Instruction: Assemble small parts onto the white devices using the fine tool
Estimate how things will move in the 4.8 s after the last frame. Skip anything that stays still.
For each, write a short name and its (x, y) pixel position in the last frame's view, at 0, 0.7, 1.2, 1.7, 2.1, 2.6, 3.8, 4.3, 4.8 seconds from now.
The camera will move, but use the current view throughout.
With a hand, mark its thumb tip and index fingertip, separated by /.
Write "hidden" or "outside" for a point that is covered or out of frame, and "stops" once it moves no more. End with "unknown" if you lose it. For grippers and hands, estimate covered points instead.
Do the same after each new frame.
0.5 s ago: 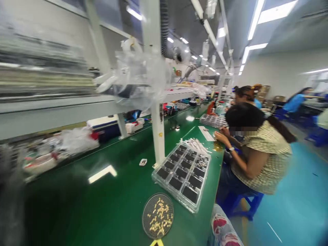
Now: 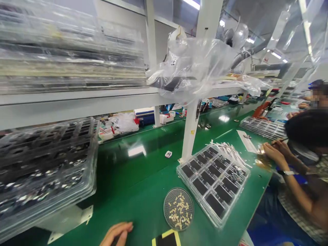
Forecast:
black tweezers: hidden (206, 223) (203, 237) outside outside outside (188, 218) (184, 237) (183, 237)
small white device: (168, 154) (168, 155) (155, 232) outside outside outside outside stops

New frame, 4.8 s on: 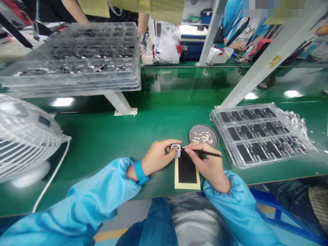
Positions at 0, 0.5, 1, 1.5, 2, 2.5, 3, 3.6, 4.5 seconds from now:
black tweezers: (203, 152) (208, 156) (203, 160) (202, 160) (201, 160) (202, 149) (207, 154) (326, 130) (311, 146)
left hand: (176, 150)/(181, 143) (177, 149)/(181, 143) (180, 151)/(184, 143) (180, 154)/(185, 145) (182, 154)/(185, 145) (181, 155)/(185, 145) (177, 150)/(181, 142) (179, 149)/(175, 140) (181, 155)/(178, 148)
right hand: (187, 150)/(188, 150) (193, 154)/(194, 152) (185, 159)/(187, 155) (184, 158)/(185, 154) (184, 157)/(185, 154) (190, 148)/(190, 148) (194, 153)/(194, 153) (301, 126)/(281, 134) (291, 147)/(300, 152)

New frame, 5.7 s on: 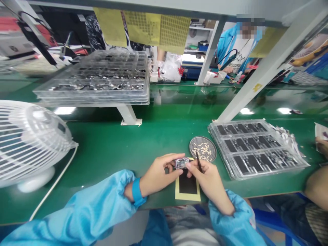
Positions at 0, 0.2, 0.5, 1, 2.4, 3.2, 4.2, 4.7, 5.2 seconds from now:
black tweezers: (198, 161) (197, 160) (197, 161) (195, 161) (197, 159) (189, 164) (229, 166) (235, 175) (242, 184)
small white device: (181, 163) (181, 163) (180, 162) (181, 163) (181, 163) (176, 163) (162, 128) (157, 113) (157, 113)
small white device: hidden hidden hidden hidden hidden hidden hidden (224, 101) (207, 111)
left hand: (183, 170)/(185, 155) (182, 167)/(185, 155) (182, 167)/(184, 154) (184, 170)/(184, 156) (181, 165)/(184, 160) (177, 165)/(183, 159) (180, 113)/(177, 104) (224, 108)/(220, 102) (207, 119)/(209, 108)
right hand: (187, 164)/(189, 171) (186, 162)/(187, 170) (185, 163)/(189, 163) (184, 164)/(186, 158) (187, 160)/(186, 159) (182, 165)/(182, 166) (224, 167)/(219, 174) unknown

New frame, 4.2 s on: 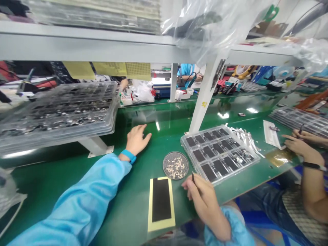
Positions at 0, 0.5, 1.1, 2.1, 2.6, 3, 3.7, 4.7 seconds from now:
black tweezers: (194, 180) (200, 187) (208, 194) (173, 169) (175, 170) (176, 170) (173, 177) (174, 181)
small white device: (137, 151) (130, 137) stops
small white device: hidden (193, 114) (177, 128) (150, 185) stops
left hand: (152, 133)/(148, 126) (194, 120)/(191, 115) (178, 134)/(178, 125) (153, 181)/(154, 178) (153, 181)/(154, 178) (153, 180)/(154, 178) (154, 181)/(155, 178) (153, 178)/(154, 176)

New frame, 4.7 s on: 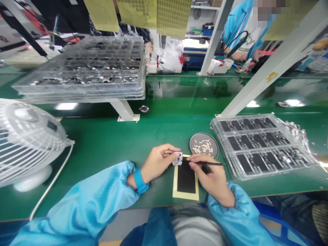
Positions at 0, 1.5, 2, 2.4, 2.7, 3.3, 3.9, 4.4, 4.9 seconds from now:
black tweezers: (206, 163) (289, 130) (300, 130) (198, 159) (206, 158) (198, 162) (197, 159) stops
small white device: (177, 159) (177, 160) (180, 165) (181, 180) (181, 169) (184, 165) (184, 161) stops
small circuit board: hidden hidden (289, 130) (186, 163) (192, 161) (186, 165) (185, 161) stops
left hand: (182, 155)/(181, 152) (185, 158)/(182, 154) (186, 156)/(186, 161) (190, 170)/(185, 173) (185, 158)/(188, 164) (188, 171)/(189, 156) (188, 168)/(189, 153) stops
right hand: (192, 164)/(191, 162) (276, 135)/(282, 133) (280, 136)/(282, 133) (191, 162)/(190, 159) (196, 163)/(197, 168) (189, 164)/(195, 177) (188, 163)/(191, 157) stops

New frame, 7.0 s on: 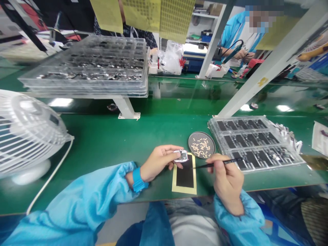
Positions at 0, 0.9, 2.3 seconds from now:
black tweezers: (218, 163) (199, 158) (201, 153)
right hand: (216, 161)/(209, 162) (190, 158)/(191, 152) (190, 154)/(189, 151)

